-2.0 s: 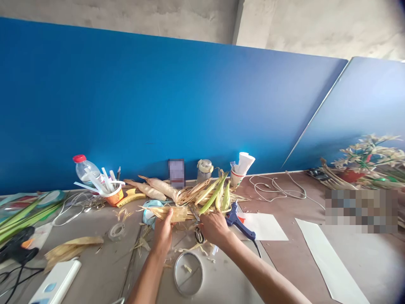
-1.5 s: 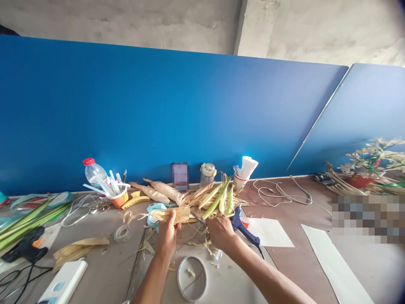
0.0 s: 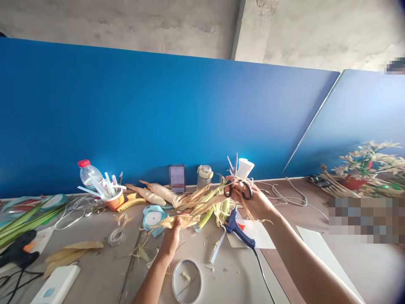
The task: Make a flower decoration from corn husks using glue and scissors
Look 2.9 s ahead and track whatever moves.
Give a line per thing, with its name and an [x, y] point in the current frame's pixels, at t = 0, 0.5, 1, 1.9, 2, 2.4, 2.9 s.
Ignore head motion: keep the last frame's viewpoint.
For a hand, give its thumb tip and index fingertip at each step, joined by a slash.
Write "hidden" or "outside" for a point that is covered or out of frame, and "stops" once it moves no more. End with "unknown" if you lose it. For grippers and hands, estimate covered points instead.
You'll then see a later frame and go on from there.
black-handled scissors: [237, 182] [207, 201] [249, 190] [204, 210] [211, 190] [175, 161] [162, 162]
broad dried corn husk piece: [177, 221] [181, 226] [188, 234] [192, 238] [193, 240] [187, 233] [181, 227]
bunch of long dried corn husks: [206, 199] [192, 203] [196, 200] [189, 206] [193, 200] [152, 163] [147, 192]
left hand: [184, 219]/[184, 215] [193, 228]/[193, 223] [186, 226]/[188, 221] [190, 232]/[195, 221] [188, 230]/[192, 219] [183, 228]/[190, 218] [180, 223]/[185, 217]
right hand: [240, 181]/[229, 177] [215, 201]/[200, 209] [250, 190]/[246, 180] [218, 212]/[209, 206] [220, 199]/[213, 190] [173, 175]/[172, 165] [157, 170]/[163, 164]

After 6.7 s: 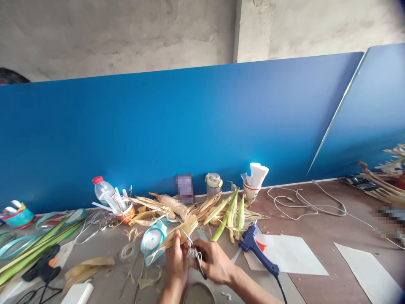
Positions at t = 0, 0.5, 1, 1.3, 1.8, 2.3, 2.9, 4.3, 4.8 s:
black-handled scissors: [196, 254] [198, 252] [208, 238] [207, 234] [207, 231] [213, 222] [209, 231] [210, 228] [204, 246]
broad dried corn husk piece: [180, 234] [179, 233] [182, 236] [185, 238] [189, 237] [182, 226] [197, 232] [191, 224] [177, 220]
right hand: [194, 262]/[192, 255] [196, 260]/[194, 254] [201, 239]/[200, 234] [203, 238]/[201, 224] [204, 235]/[207, 238] [207, 228]/[207, 221] [202, 235]/[202, 226] [203, 231]/[204, 222] [204, 258]/[198, 251]

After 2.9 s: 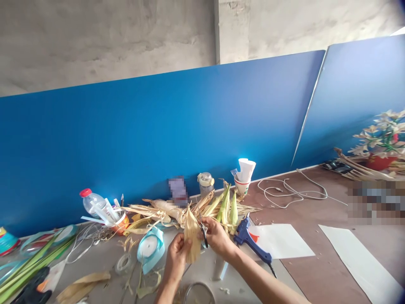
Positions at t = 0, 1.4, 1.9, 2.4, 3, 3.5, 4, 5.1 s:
black-handled scissors: [203, 231] [204, 227] [200, 246] [199, 247] [198, 248] [199, 247] [199, 248] [198, 254]
broad dried corn husk piece: [192, 233] [186, 226] [172, 224] [177, 225] [183, 226] [183, 225] [182, 225] [182, 234]
left hand: [192, 238]/[193, 241] [182, 235]/[182, 237] [169, 232]/[168, 235] unknown
right hand: [197, 236]/[196, 226] [198, 232]/[198, 222] [200, 257]/[194, 251] [199, 259]/[191, 252] [198, 258]/[190, 253] [195, 259]/[191, 252] [194, 259]/[191, 255] [201, 263]/[197, 262]

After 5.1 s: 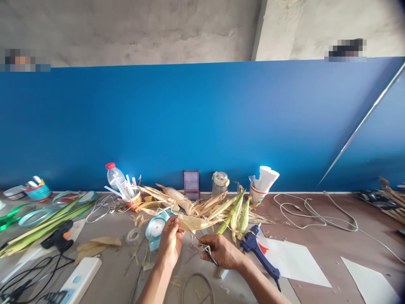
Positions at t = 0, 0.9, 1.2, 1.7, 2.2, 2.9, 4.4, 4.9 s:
right hand: [205, 256]/[201, 253] [206, 254]/[203, 253] [207, 252]/[204, 252] [206, 254]/[209, 256] [204, 256]/[205, 255] [204, 253]/[202, 251] [201, 251]/[200, 248] [200, 250]/[198, 246]

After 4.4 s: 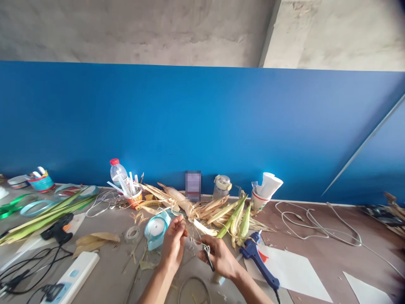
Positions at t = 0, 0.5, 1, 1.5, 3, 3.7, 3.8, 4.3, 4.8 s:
black-handled scissors: [204, 247] [203, 248] [219, 225] [195, 198] [208, 250] [202, 250] stops
broad dried corn husk piece: [200, 226] [199, 224] [196, 227] [200, 226] [194, 224] [190, 232] [190, 232] [191, 230] [190, 226]
left hand: [186, 223]/[182, 217] [185, 222]/[183, 225] [186, 222]/[184, 226] [205, 243]/[208, 238] [188, 224]/[186, 225] [190, 228]/[188, 224] stops
right hand: [201, 254]/[200, 250] [200, 253]/[198, 248] [216, 228]/[210, 219] [200, 207]/[195, 191] [208, 260]/[207, 255] [204, 266]/[202, 257] [204, 266]/[202, 257] [204, 264]/[202, 254] [203, 262]/[201, 253]

